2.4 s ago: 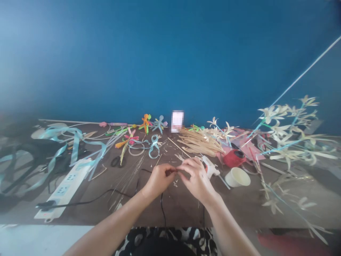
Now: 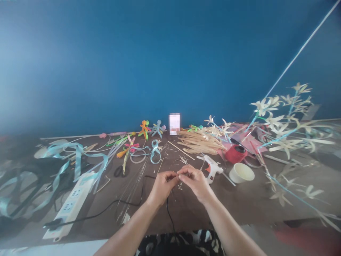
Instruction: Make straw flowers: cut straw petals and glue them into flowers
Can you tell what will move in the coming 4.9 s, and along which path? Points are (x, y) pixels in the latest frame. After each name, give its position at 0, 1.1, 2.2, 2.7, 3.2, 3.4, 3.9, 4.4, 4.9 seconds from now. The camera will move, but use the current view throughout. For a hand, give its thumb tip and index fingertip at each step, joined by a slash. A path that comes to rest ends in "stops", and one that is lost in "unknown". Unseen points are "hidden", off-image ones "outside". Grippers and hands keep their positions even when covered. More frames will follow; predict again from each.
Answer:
small straw flower core: (177, 175) (180, 180) (178, 183) (176, 188) (172, 182) (172, 178) (170, 173) (176, 174) (177, 174)
left hand: (180, 177)/(181, 179) (181, 182)/(178, 184) (178, 185)/(178, 187) (176, 190)/(177, 194) (171, 182)/(172, 182) (171, 178)/(173, 178) (172, 174)/(173, 176) (178, 177)/(178, 178) (178, 177)/(179, 178)
right hand: (181, 176)/(179, 174) (182, 177)/(184, 180) (181, 179)/(183, 184) (180, 188)/(181, 191) (197, 173)/(195, 174) (190, 167)/(187, 168) (175, 171)/(171, 170) (178, 173)/(177, 174) (180, 173)/(179, 176)

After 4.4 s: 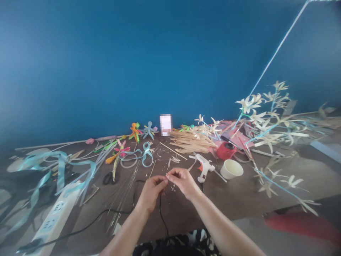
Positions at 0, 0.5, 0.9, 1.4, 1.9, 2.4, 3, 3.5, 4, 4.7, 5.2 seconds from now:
small straw flower core: (166, 178) (167, 177) (166, 180) (167, 182) (167, 181) (154, 178) (155, 172) (162, 175) (163, 177) stops
pale straw petal: hidden hidden hidden hidden hidden (173, 162) (165, 169) (168, 173) (168, 175) (165, 167) (164, 169)
left hand: (168, 180)/(169, 181) (168, 180)/(170, 181) (167, 181)/(168, 183) (169, 184)/(169, 186) (166, 185)/(169, 187) (154, 181)/(156, 181) (155, 177)/(157, 177) (162, 177)/(162, 177) (162, 182)/(163, 181) (163, 177)/(162, 176) (164, 177)/(163, 173)
right hand: (169, 176)/(167, 178) (170, 176)/(169, 179) (171, 178)/(168, 177) (170, 178)/(170, 180) (170, 178)/(172, 182) (173, 173)/(173, 170) (170, 169)/(169, 173) (174, 168)/(171, 171) (174, 173)/(173, 176) (170, 174)/(169, 175) (168, 177)/(168, 178)

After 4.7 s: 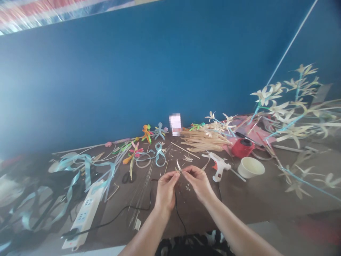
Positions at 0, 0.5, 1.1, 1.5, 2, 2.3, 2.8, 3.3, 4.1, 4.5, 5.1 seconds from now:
pale straw petal: (178, 166) (178, 167) (176, 168) (176, 169) (178, 169) (181, 170) (182, 170) (183, 168) (182, 169) (183, 168) (185, 169)
left hand: (177, 175)/(177, 174) (179, 175)/(178, 172) (179, 176)/(178, 174) (179, 176)/(178, 174) (180, 176)/(180, 175) (183, 178)/(184, 177) (183, 178)/(183, 177) (178, 173)/(183, 176) (183, 179)/(184, 178) stops

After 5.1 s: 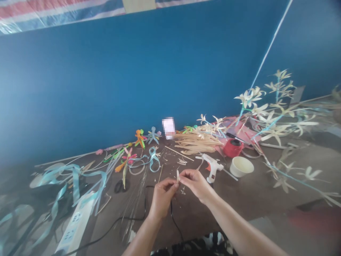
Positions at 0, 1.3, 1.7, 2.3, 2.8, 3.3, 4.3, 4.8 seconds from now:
white hot glue gun: (213, 166) (198, 172) (194, 174) (193, 174) (194, 174) (188, 175) (187, 173) (188, 172)
small straw flower core: (178, 181) (180, 172) (181, 174) (175, 177) (147, 166) (168, 166) stops
pale straw petal: (178, 174) (181, 166) (182, 168) (176, 170) (147, 159) (168, 159) stops
long bent straw scrap: hidden (184, 163) (185, 177) (179, 186) (157, 178) stops
left hand: (178, 185)/(178, 184) (182, 174)/(183, 174) (182, 176)/(182, 176) (175, 178)/(176, 179) (149, 166)/(149, 165) (169, 169)/(169, 167) (170, 169)/(172, 168) (170, 170)/(173, 167)
right hand: (181, 176)/(179, 181) (201, 175)/(203, 182) (199, 178)/(201, 185) (198, 178)/(199, 184) (198, 177)/(201, 183) (192, 181)/(194, 187) stops

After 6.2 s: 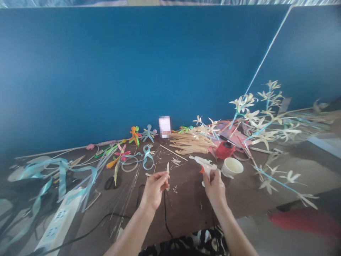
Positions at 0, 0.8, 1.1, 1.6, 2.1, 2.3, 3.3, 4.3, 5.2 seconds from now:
small straw flower core: (168, 174) (172, 174) (174, 173) (173, 175) (170, 175) (170, 175) (169, 176) (169, 177) (164, 184)
pale straw petal: (168, 167) (173, 168) (174, 167) (174, 169) (171, 169) (170, 169) (170, 169) (168, 171) (164, 178)
left hand: (167, 176)/(168, 174) (172, 176)/(173, 174) (174, 175)/(175, 174) (173, 176)/(173, 175) (171, 177)/(171, 176) (171, 177)/(170, 176) (171, 178)/(173, 179) (170, 180)/(171, 178) (165, 188)/(167, 187)
right hand: (206, 174)/(209, 174) (200, 172)/(205, 168) (195, 176)/(204, 170) (182, 175)/(180, 173) (177, 171)/(176, 171) (175, 168)/(173, 169) (170, 172)/(171, 175) (175, 183)/(169, 179) (178, 184)/(179, 189)

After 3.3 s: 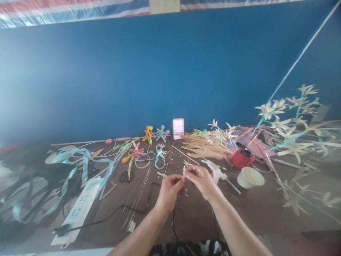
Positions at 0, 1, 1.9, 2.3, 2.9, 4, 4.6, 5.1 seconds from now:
small straw flower core: (184, 176) (183, 178) (178, 184) (156, 175) (165, 175) (176, 174) (179, 175) (181, 175)
pale straw petal: (184, 170) (183, 171) (178, 178) (154, 170) (164, 169) (175, 167) (179, 168) (181, 169)
pale straw petal: hidden (188, 164) (188, 164) (188, 164) (181, 172) (181, 177) (184, 179) (182, 172)
left hand: (185, 179)/(187, 180) (184, 181)/(185, 179) (179, 188)/(180, 187) (158, 181)/(158, 178) (166, 179)/(168, 177) (177, 176)/(177, 176) (180, 177)/(181, 179) (181, 177)/(182, 175)
right hand: (185, 173)/(185, 176) (190, 185)/(184, 180) (192, 186)/(192, 191) (196, 169)/(194, 164) (190, 172)/(189, 174) (186, 177)/(188, 179) (185, 180)/(184, 179) (186, 174)/(184, 176)

